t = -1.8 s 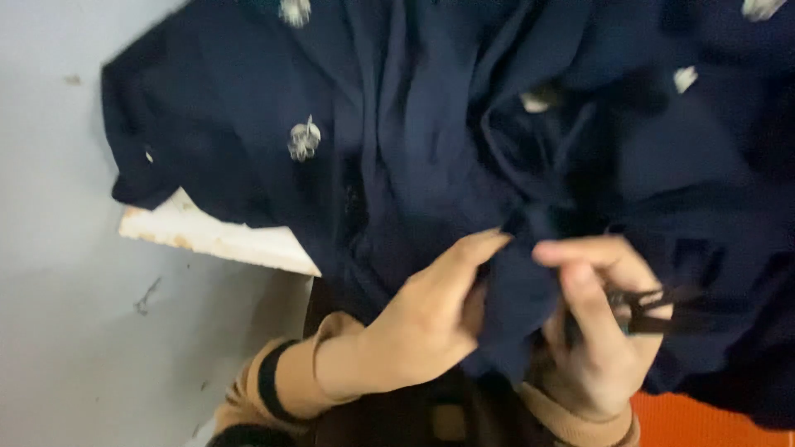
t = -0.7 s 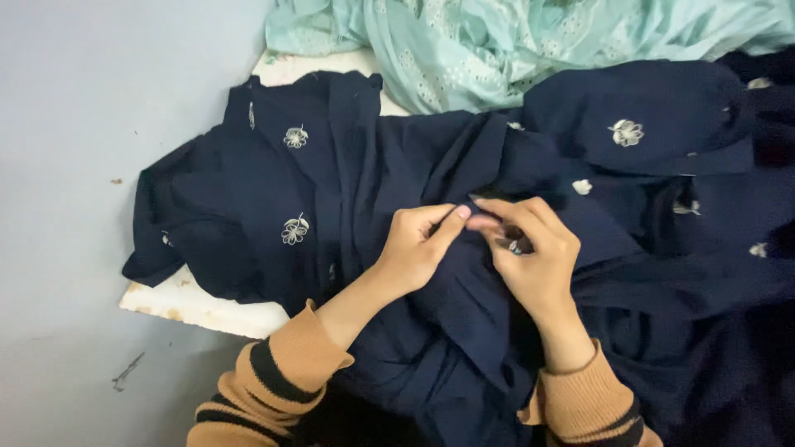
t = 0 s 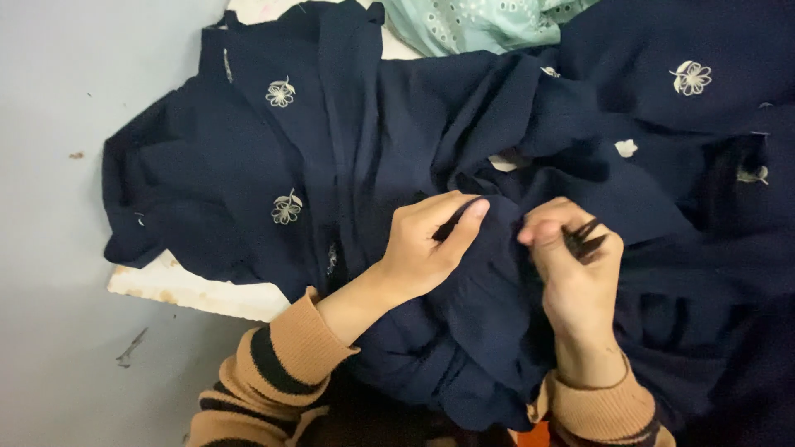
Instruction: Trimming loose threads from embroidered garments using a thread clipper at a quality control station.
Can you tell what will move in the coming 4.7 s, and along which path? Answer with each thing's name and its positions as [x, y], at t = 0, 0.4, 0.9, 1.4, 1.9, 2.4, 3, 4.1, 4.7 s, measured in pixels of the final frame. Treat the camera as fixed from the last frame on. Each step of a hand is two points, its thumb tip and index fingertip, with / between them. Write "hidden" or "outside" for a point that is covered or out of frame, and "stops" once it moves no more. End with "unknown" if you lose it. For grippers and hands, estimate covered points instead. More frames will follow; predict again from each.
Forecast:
navy embroidered garment: [503, 286] [490, 296] [504, 332] [501, 297] [499, 310] [506, 265] [512, 299] [513, 358] [503, 342]
thread clipper with teal handle: [584, 241] [713, 296] [618, 255] [595, 342] [551, 348] [540, 353] [595, 329] [577, 344] [609, 329]
left hand: [483, 203]/[495, 210] [445, 203]/[456, 208] [497, 275]/[440, 282] [448, 240]/[458, 202] [451, 251]/[458, 214] [504, 292]/[490, 268] [481, 277]/[477, 218] [482, 345]/[500, 271] [475, 291]/[423, 324]
right hand: [537, 216]/[519, 243] [714, 241]/[728, 268] [542, 226]/[559, 212] [590, 343]/[594, 319] [558, 343]/[550, 334] [530, 324]/[528, 305] [584, 325]/[602, 301] [505, 313]/[518, 312] [607, 355]/[619, 290]

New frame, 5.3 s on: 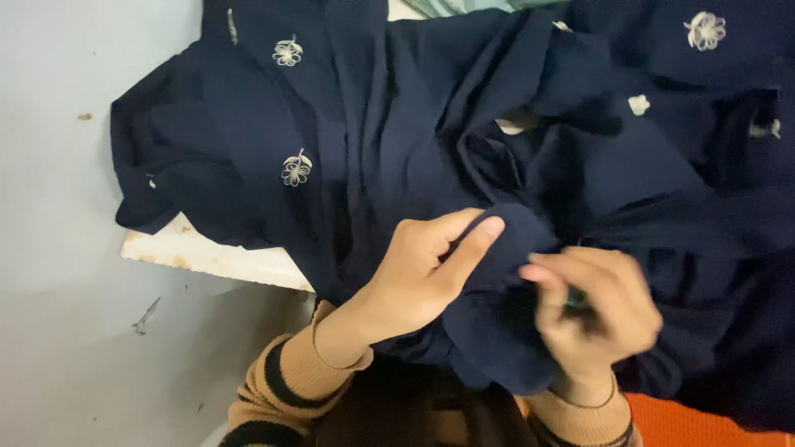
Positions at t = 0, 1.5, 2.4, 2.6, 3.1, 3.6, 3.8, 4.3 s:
navy embroidered garment: [509, 279] [513, 274] [519, 261] [513, 254] [483, 304] [483, 296] stops
thread clipper with teal handle: [576, 302] [592, 288] [614, 263] [595, 274] [531, 273] [528, 252] [520, 248] [539, 293]
left hand: [495, 228]/[459, 260] [489, 244]/[496, 184] [471, 215]/[499, 197] [448, 191]/[458, 184] [481, 260]/[497, 225] [476, 257]/[475, 233] [472, 249]/[476, 227] [460, 237]/[454, 214]
right hand: [542, 275]/[551, 263] [544, 266]/[542, 258] [571, 212]/[569, 223] [568, 221]/[570, 223] [503, 233]/[507, 234] [480, 240]/[482, 228] [486, 226]/[479, 226] [508, 268]/[496, 265]

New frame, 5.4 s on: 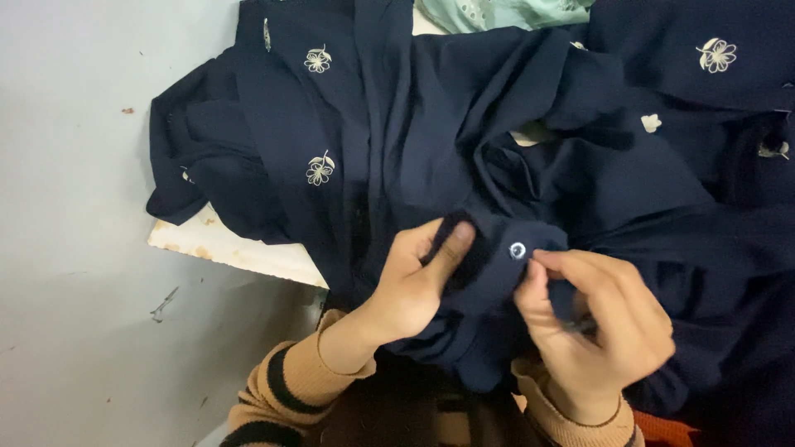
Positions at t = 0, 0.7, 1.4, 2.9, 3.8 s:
navy embroidered garment: [497, 286] [512, 296] [515, 303] [562, 284] [556, 297]
thread clipper with teal handle: [584, 323] [680, 365] [591, 317] [641, 318] [634, 412]
left hand: [467, 229]/[443, 263] [483, 254]/[506, 248] [485, 258]/[503, 255] [496, 282]/[510, 236] [526, 313]/[512, 276]
right hand: [540, 254]/[544, 262] [709, 394]/[689, 375] [593, 332]/[593, 307] [603, 277]/[619, 264] [586, 387]/[590, 371]

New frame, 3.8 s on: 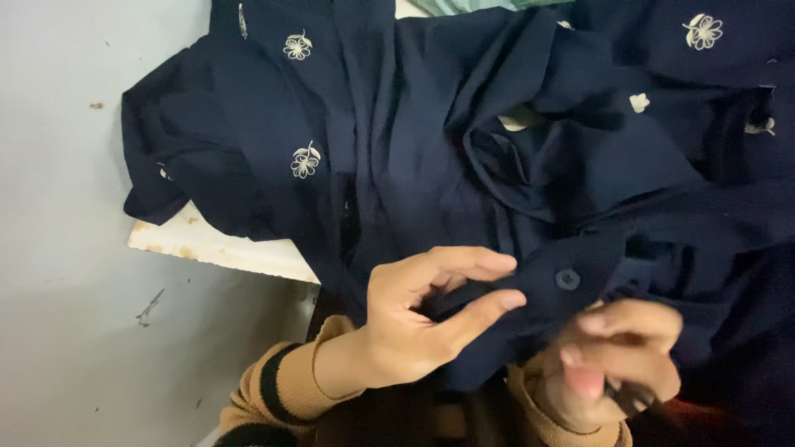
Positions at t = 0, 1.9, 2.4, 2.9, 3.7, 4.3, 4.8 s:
navy embroidered garment: [547, 286] [485, 200] [502, 212] [466, 218] [469, 215] [482, 227] [475, 228]
thread clipper with teal handle: [627, 397] hidden hidden hidden [574, 295] [587, 308] [593, 329]
left hand: [517, 303]/[501, 265] [201, 117]/[219, 81] [174, 113]/[213, 135] [360, 284]/[377, 296] [461, 241]/[408, 281] [466, 254]/[412, 297] [466, 256]/[423, 295]

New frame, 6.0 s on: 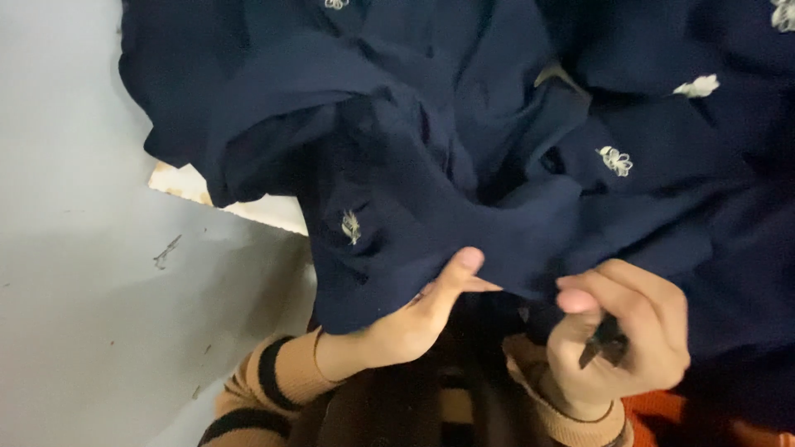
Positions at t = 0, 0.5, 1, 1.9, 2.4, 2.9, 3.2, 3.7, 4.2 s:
navy embroidered garment: [509, 230] [521, 242] [524, 235] [528, 219] [533, 209] [535, 197] [533, 192] [537, 200] [519, 196]
thread clipper with teal handle: [605, 341] [622, 343] [764, 297] [598, 351] [659, 346] [606, 375] [621, 383] [589, 312] [703, 381]
left hand: [488, 263]/[505, 272] [501, 292]/[493, 278] [495, 266]/[502, 286] [518, 268]/[518, 256] [521, 280]/[528, 294] [536, 283]/[547, 285] [533, 284]/[539, 272] [542, 285]/[543, 281] [534, 282]/[537, 279]
right hand: [569, 285]/[558, 304] [565, 292]/[560, 292] [765, 246]/[753, 235] [560, 303]/[597, 287] [579, 325]/[592, 304] [588, 318]/[570, 317] [574, 346]/[590, 337] [622, 345]/[603, 292] [612, 341]/[645, 310]

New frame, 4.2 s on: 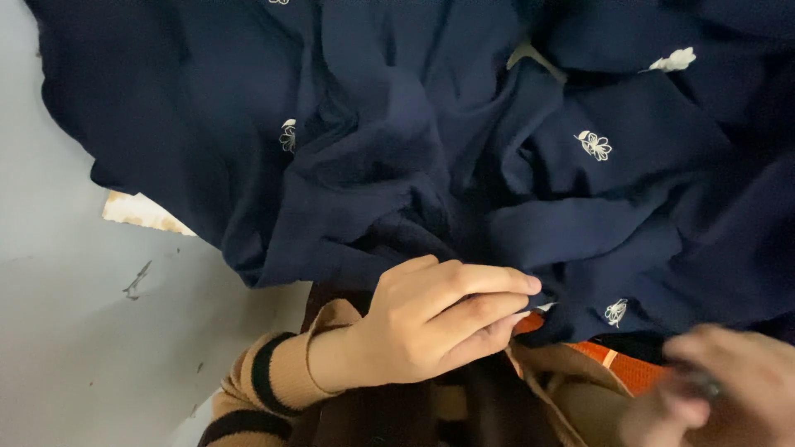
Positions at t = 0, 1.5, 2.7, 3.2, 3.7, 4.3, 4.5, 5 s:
navy embroidered garment: [497, 223] [562, 212] [521, 215] [517, 229] [520, 218] [624, 229] [668, 262] [718, 284]
thread clipper with teal handle: [698, 382] [677, 340] [593, 315] [648, 293] [688, 274] [714, 385] [687, 392] [729, 393]
left hand: [521, 306]/[524, 301] [581, 286]/[570, 299] [509, 275]/[503, 261] [494, 275]/[503, 272] [156, 81]/[188, 67] [562, 243]/[545, 295] [637, 289]/[567, 313] [730, 335]/[646, 360]
right hand: [605, 342]/[636, 310] [687, 350]/[660, 306] [542, 313]/[576, 251] [580, 266]/[574, 270] [696, 244]/[701, 223] [714, 352]/[708, 325] [656, 354]/[684, 331] [749, 378]/[724, 352]

